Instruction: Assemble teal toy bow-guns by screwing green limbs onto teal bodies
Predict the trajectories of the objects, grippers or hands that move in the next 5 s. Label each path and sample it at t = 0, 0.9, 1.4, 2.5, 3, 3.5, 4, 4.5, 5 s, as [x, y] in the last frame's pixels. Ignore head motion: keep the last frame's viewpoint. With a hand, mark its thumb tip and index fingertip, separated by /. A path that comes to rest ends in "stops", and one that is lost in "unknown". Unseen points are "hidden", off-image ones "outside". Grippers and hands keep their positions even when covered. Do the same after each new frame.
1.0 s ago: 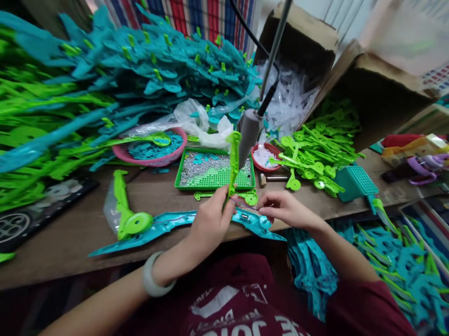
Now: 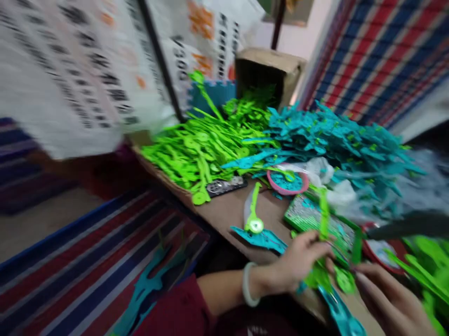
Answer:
green limb half with round hub: [323, 233] [344, 235] [357, 245] [357, 261] [339, 240] [359, 264] [369, 277] [372, 295] [376, 284]
thin red wire: hidden hidden hidden hidden hidden [379, 306] [377, 320] [376, 334] outside
left hand: [334, 247]/[334, 245] [344, 263]/[343, 255] [340, 268]/[343, 243] [331, 270]/[341, 254] [343, 269]/[338, 248] [373, 304]/[359, 272] [379, 316]/[370, 287] [383, 310]/[382, 326] [364, 297]/[352, 313]

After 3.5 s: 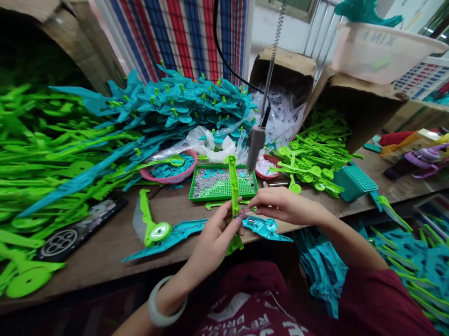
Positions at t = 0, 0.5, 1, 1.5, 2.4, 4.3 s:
green limb half with round hub: [234, 198] [242, 201] [242, 212] [252, 200] [253, 203] hidden
thin red wire: [248, 214] [252, 222] [255, 230] [258, 238] hidden [281, 198]
left hand: [243, 217]/[242, 202] [248, 220]/[249, 205] [249, 215]/[255, 223] [251, 214]/[250, 229] [251, 223]/[253, 229] [286, 209]/[285, 200]
right hand: [257, 216]/[249, 214] [253, 195]/[258, 200] [247, 196]/[244, 203] [254, 206]/[253, 203] [255, 208]/[251, 208] unknown

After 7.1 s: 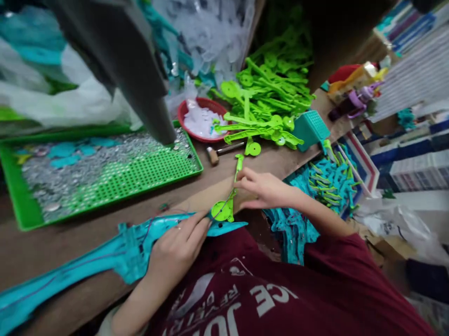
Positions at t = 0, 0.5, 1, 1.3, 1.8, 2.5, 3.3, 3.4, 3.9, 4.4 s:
teal bow body with green limb: [105, 257] [106, 247] [111, 246] [112, 245] [112, 247] [112, 247] [106, 252] [99, 253] [142, 258] [142, 258]
thin red wire: [179, 212] [185, 204] [184, 204] [185, 203] [190, 205] [186, 204] hidden hidden hidden [199, 206]
left hand: [207, 224]/[210, 219] [210, 223]/[215, 217] [214, 223]/[216, 219] [218, 225]/[223, 220] [213, 218]/[212, 224] [207, 214]/[206, 226] [200, 214]/[199, 222] [202, 213]/[197, 221] [204, 210]/[194, 220] [206, 205]/[198, 213]
right hand: [242, 199]/[235, 181] [227, 212]/[216, 193] [231, 212]/[219, 195] [235, 198]/[229, 196] [228, 197]/[229, 197] [223, 193]/[228, 193] [215, 218]/[219, 220] stops

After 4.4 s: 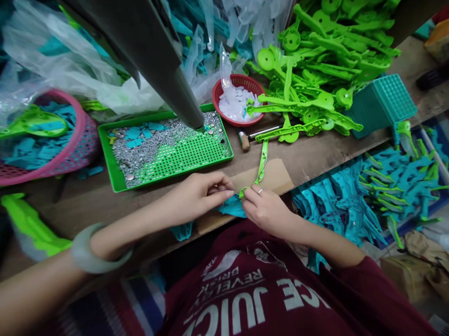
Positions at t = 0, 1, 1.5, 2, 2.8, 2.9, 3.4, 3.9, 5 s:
teal bow body with green limb: [179, 231] [179, 231] [179, 231] [179, 231] [181, 233] [180, 231] [172, 226] [180, 231] [177, 205]
thin red wire: [228, 191] [220, 198] [223, 189] [223, 193] [188, 178] [189, 175] [190, 174] [189, 174] [195, 169]
left hand: [233, 193]/[227, 199] [208, 203]/[212, 206] [210, 183]/[216, 183] unknown
right hand: [242, 205]/[246, 209] [243, 205]/[246, 208] [243, 206]/[246, 209] [243, 206]/[246, 209] [242, 206]/[247, 209] [242, 206]/[247, 209] [241, 209]/[233, 201] [240, 209]/[236, 203] [283, 49]/[279, 63]

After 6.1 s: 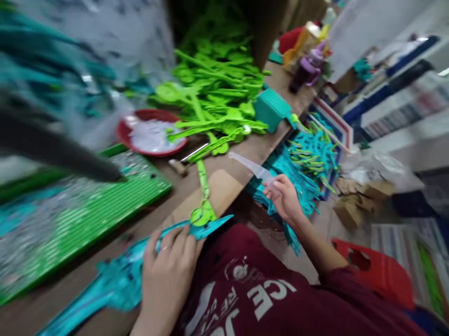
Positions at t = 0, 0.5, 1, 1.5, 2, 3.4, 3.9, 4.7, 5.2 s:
green limb half with round hub: [205, 194] [205, 194] [201, 186] [200, 187] [201, 197] [202, 204] [203, 204] [206, 203] [198, 200]
teal bow body with green limb: [105, 285] [68, 316] [71, 306] stops
translucent plastic blade: [254, 169] [215, 130] [212, 161] [200, 175] [236, 155] [204, 192] [204, 192] [191, 197] [185, 188]
left hand: [195, 247]/[189, 252] [204, 240]/[193, 231] [214, 206]/[200, 197] [207, 203]/[200, 201] [209, 234]/[196, 213] [206, 238]/[207, 219] [203, 240]/[206, 222] [206, 238]/[208, 218] [202, 236]/[201, 215]
right hand: [271, 186]/[272, 185] [226, 146]/[228, 146] [223, 176]/[219, 164] [216, 192]/[202, 188] [231, 172]/[233, 169] [223, 154]/[224, 154] [198, 154]/[196, 152] [208, 199]/[198, 196] [219, 133]/[214, 132]

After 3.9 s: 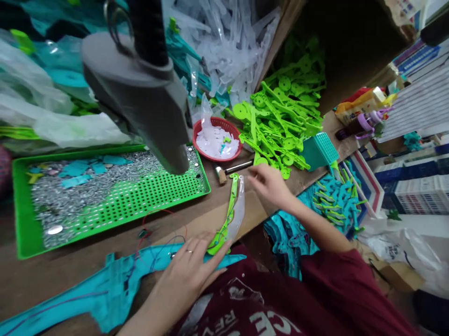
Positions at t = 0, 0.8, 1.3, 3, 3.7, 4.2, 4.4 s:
green limb half with round hub: [228, 217] [230, 217] [225, 212] [236, 197] [234, 207] [237, 195] [236, 195]
green limb cover with round hub: hidden hidden hidden [265, 190] [240, 224] [237, 211] [241, 206]
left hand: [221, 263]/[229, 242] [224, 261]/[232, 239] [222, 259]/[227, 233] [232, 244]/[244, 222] [245, 254]/[223, 224] [227, 256]/[216, 237] [229, 255]/[223, 239]
right hand: [249, 172]/[246, 169] [240, 220]/[233, 212] [276, 161]/[271, 158] [259, 234]/[253, 234] [239, 278]/[220, 254] [232, 252]/[224, 228] [240, 245]/[237, 224]

